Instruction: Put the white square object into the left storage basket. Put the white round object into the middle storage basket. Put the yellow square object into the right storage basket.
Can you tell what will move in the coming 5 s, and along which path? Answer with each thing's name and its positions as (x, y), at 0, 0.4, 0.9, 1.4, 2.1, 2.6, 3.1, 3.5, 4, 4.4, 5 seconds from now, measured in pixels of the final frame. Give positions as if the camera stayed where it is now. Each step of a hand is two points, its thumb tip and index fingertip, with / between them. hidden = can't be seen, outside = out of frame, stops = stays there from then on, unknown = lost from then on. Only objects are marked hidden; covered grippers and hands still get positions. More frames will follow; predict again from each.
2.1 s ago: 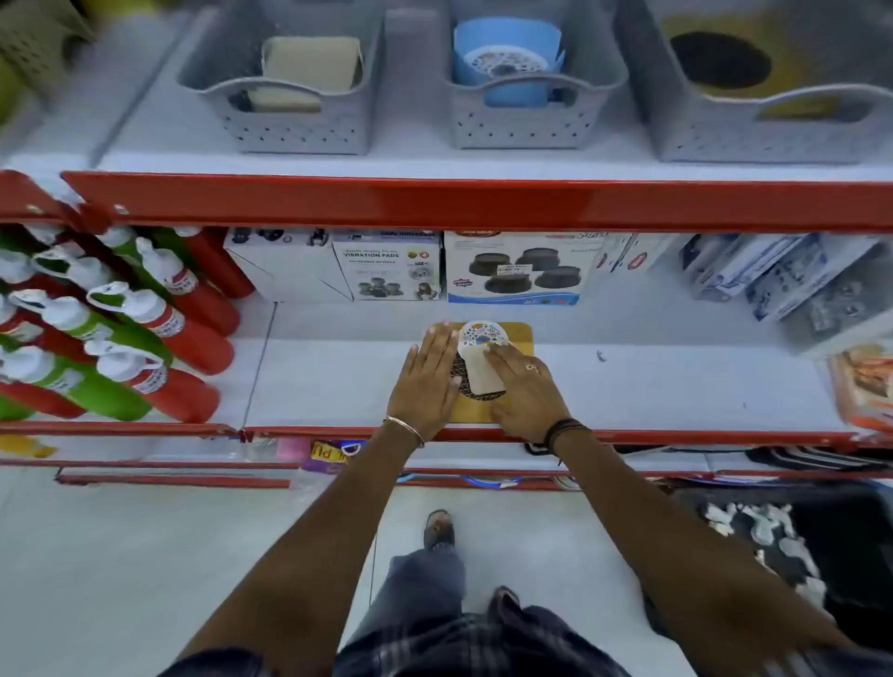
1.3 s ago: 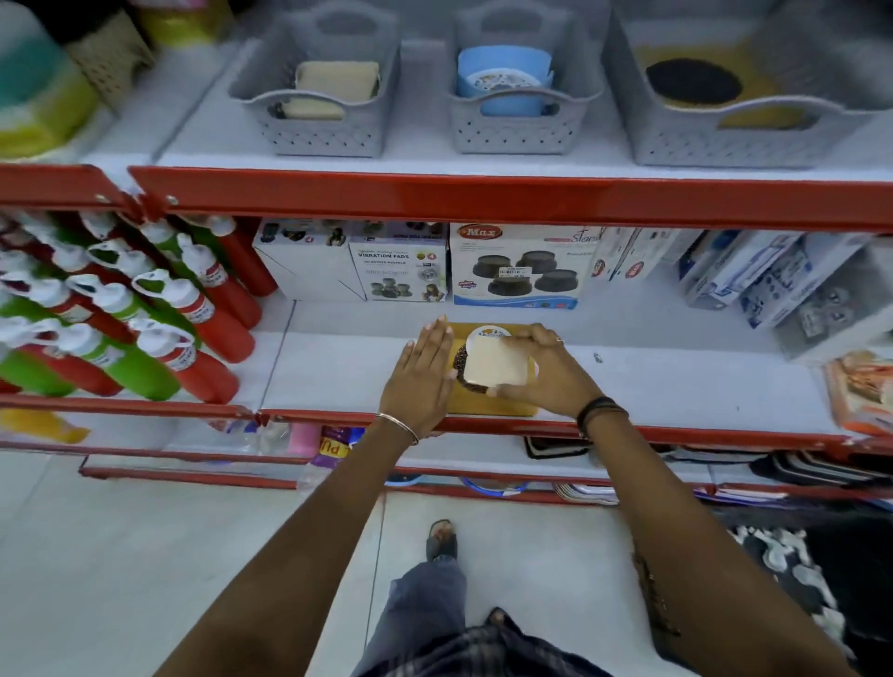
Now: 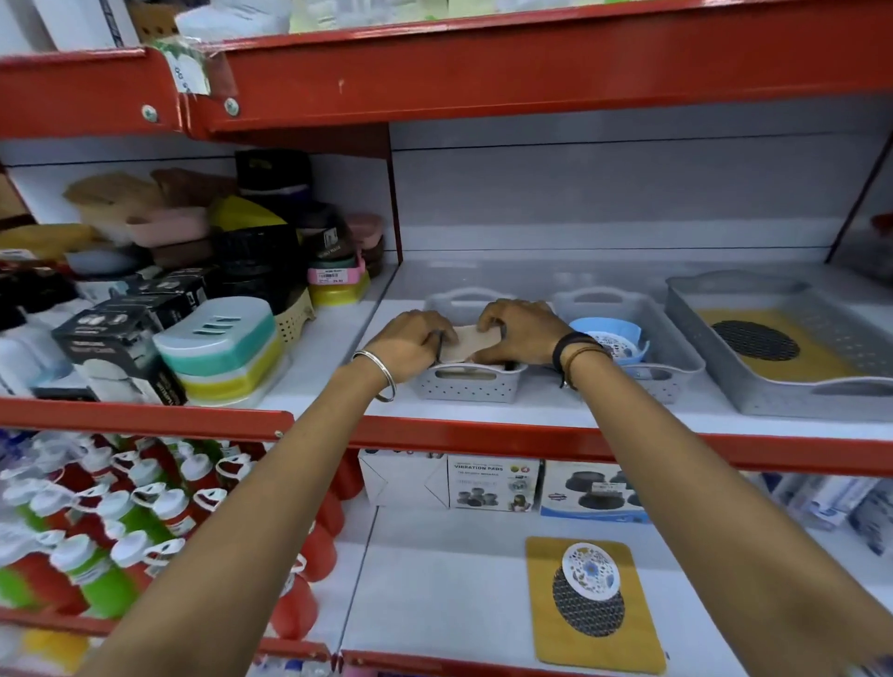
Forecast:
white round patterned drain cover: (590, 571) (590, 571) (590, 571) (589, 568) (629, 597) (732, 457) (618, 333) (608, 342) stops
left hand: (426, 337)/(449, 343) (438, 327)/(455, 325) (566, 541)/(574, 512) (577, 611)/(552, 566) (604, 627)/(566, 566) (652, 448)/(599, 379) (584, 319)/(575, 319) (586, 331)/(584, 346) (645, 396)/(660, 381) (584, 600)/(574, 575) (558, 617)/(533, 617)
right hand: (469, 356)/(479, 329) (493, 314)/(493, 305) (644, 487)/(637, 479) (579, 595)/(600, 542) (620, 635)/(616, 578) (723, 500)/(701, 440) (608, 356)/(619, 316) (610, 319)/(618, 342) (709, 381)/(699, 378) (653, 573)/(646, 564) (652, 623)/(653, 620)

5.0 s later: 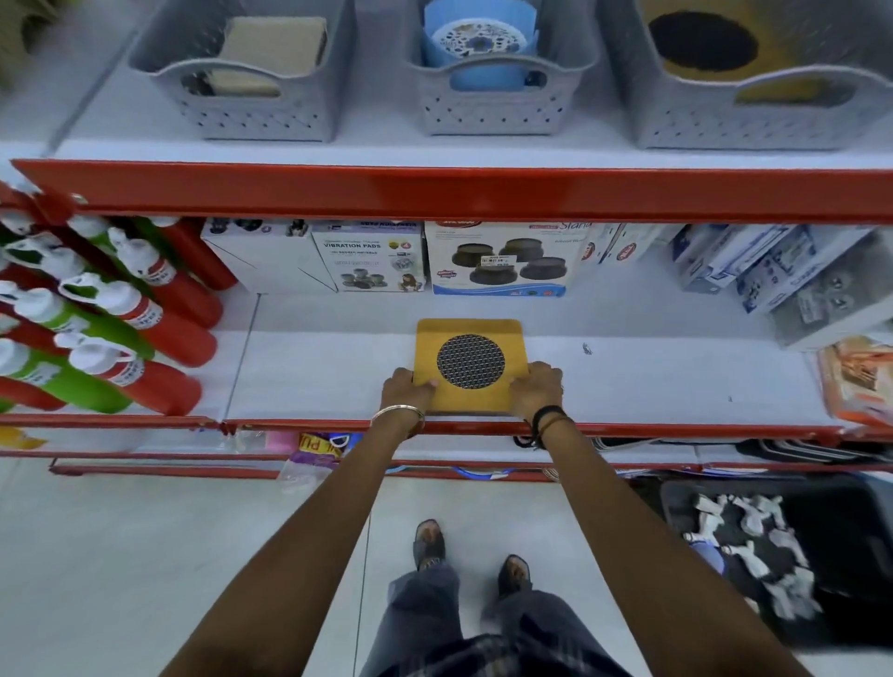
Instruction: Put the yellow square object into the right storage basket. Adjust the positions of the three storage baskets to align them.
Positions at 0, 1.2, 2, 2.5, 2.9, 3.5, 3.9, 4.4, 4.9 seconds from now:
yellow square mat with black mesh circle: (470, 364) outside (685, 78) (681, 76) (683, 51) (719, 44) (717, 36) stops
left hand: (432, 380)/(414, 381) (753, 52)/outside (711, 77)/(654, 85) (707, 93)/(678, 81) (690, 72)/(663, 75) (728, 8)/(723, 39) (459, 77)/(472, 27) (466, 49)/(468, 19) outside/(445, 5)
right hand: (520, 379)/(525, 376) outside (768, 83)/(745, 65) (728, 112)/(715, 29) (724, 75)/(719, 46) (753, 20)/outside (549, 15)/outside (523, 11)/outside outside

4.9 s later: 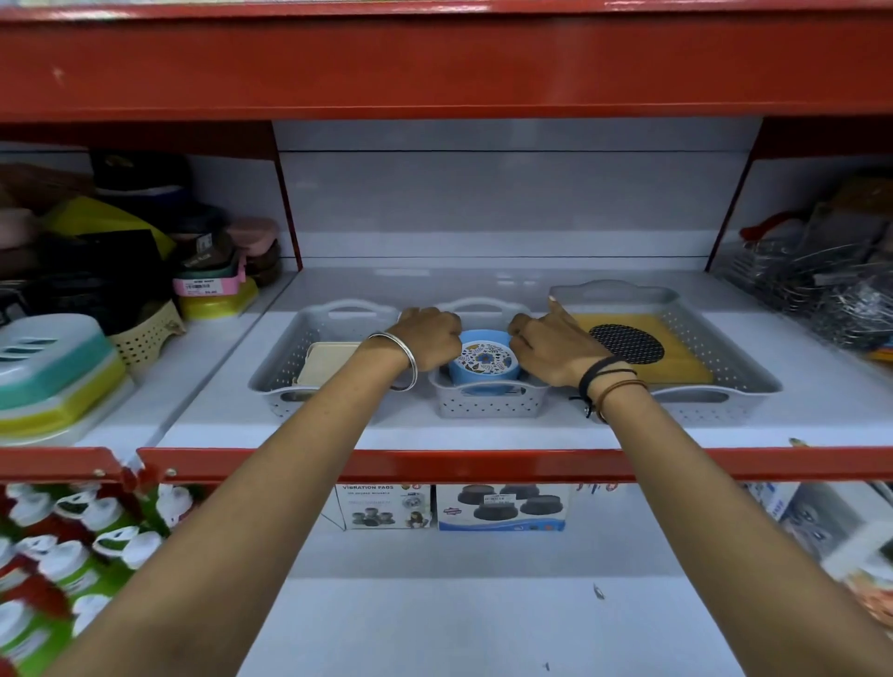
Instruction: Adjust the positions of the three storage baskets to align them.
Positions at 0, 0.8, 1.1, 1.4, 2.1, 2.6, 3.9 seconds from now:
small gray storage basket: (321, 360) (321, 360) (321, 360) (321, 360) (321, 360) (321, 375) (337, 410)
small gray storage basket with blue items: (487, 364) (487, 364) (487, 364) (487, 364) (487, 364) (480, 371) (501, 388)
left hand: (451, 339)/(453, 337) (309, 391)/(332, 343) (311, 381)/(330, 326) (293, 354)/(311, 334) (294, 326)/(313, 303) (328, 396)/(341, 412) (532, 425)/(511, 425)
right hand: (517, 329)/(519, 332) (345, 388)/(345, 322) (340, 370)/(352, 315) (373, 334)/(372, 319) (393, 320)/(385, 304) (456, 403)/(467, 419) (660, 406)/(681, 436)

